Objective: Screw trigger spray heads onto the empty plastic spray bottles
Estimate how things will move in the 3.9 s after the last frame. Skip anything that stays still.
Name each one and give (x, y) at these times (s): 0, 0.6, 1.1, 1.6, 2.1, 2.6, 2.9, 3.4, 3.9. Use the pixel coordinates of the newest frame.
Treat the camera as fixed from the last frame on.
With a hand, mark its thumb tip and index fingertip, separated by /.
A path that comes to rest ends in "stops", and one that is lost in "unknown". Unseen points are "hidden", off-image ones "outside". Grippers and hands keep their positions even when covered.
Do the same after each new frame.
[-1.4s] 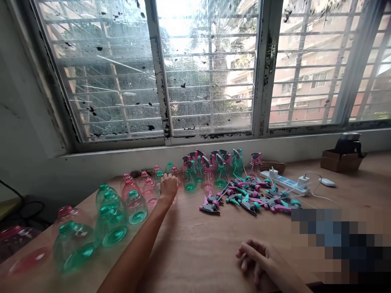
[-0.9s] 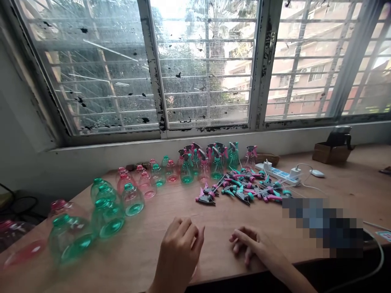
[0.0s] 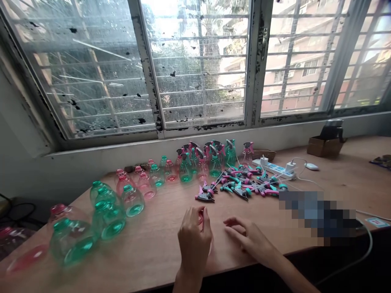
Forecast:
translucent pink plastic bottle: (202, 233) (198, 239) (196, 238) (194, 226) stops
pink and gray trigger spray head: (206, 197) (202, 200) (214, 194) (265, 196) (256, 199) (235, 203) (256, 190) (252, 196) (240, 200)
left hand: (203, 211)/(207, 213) (207, 235)/(195, 214) (207, 249)/(193, 218) (197, 235)/(188, 211) stops
right hand: (226, 227)/(224, 226) (205, 211)/(199, 205) (216, 201)/(213, 195) (275, 190)/(264, 189) (269, 190)/(252, 197) (244, 197)/(235, 197) (266, 186)/(256, 188) (266, 191)/(253, 192) (249, 197)/(240, 195)

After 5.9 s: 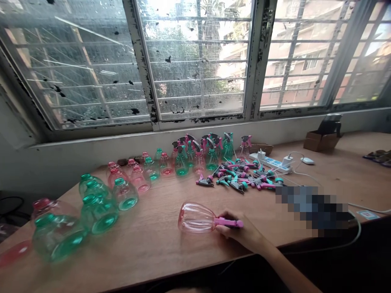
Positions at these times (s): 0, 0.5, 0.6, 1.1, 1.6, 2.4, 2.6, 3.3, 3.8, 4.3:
translucent pink plastic bottle: (197, 218) (198, 223) (199, 227) (198, 228) (199, 227) stops
pink and gray trigger spray head: (229, 222) (233, 222) (234, 231) (234, 216) (238, 216) (237, 216) (237, 217) (238, 219) stops
right hand: (218, 227)/(218, 227) (218, 228)/(220, 229) (219, 231)/(220, 233) (219, 220)/(217, 226) (223, 221)/(219, 205) (222, 222)/(217, 214) (222, 223)/(218, 211) (222, 224)/(217, 212) (222, 224)/(217, 210) (221, 228)/(217, 217)

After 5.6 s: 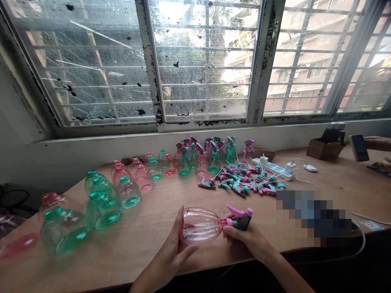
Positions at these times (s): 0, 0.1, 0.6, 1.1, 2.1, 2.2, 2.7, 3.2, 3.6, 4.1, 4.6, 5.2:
left hand: (194, 243)/(182, 207) (194, 242)/(181, 207) (196, 244)/(181, 206) (195, 246)/(183, 208) (195, 245)/(188, 209) (196, 247)/(186, 208) (198, 250)/(184, 208) (196, 250)/(183, 208) (194, 246)/(183, 208) (196, 246)/(187, 210) (197, 249)/(185, 207) (198, 249)/(185, 207)

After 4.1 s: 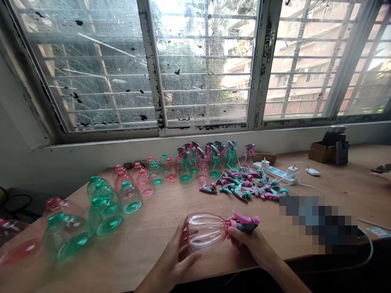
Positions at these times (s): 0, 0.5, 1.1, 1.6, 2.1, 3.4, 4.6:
right hand: (228, 228)/(229, 234) (230, 229)/(227, 226) (228, 231)/(225, 227) (228, 229)/(224, 218) (228, 231)/(225, 226) (229, 229)/(225, 220) (228, 232)/(226, 230)

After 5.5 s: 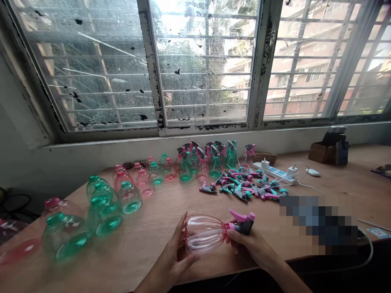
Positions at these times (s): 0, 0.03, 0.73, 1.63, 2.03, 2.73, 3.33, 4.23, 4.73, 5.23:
right hand: (228, 230)/(228, 230) (228, 230)/(227, 229) (226, 234)/(226, 238) (225, 233)/(227, 241) (226, 231)/(222, 228) (225, 232)/(223, 232) (227, 231)/(226, 237) stops

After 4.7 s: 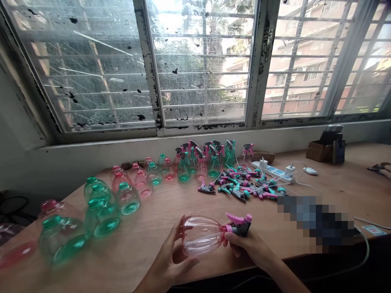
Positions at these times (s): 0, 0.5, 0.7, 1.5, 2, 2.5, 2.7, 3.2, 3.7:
right hand: (226, 232)/(224, 235) (226, 231)/(226, 238) (226, 231)/(225, 236) (225, 235)/(220, 222) (223, 235)/(218, 220) (226, 233)/(224, 230) stops

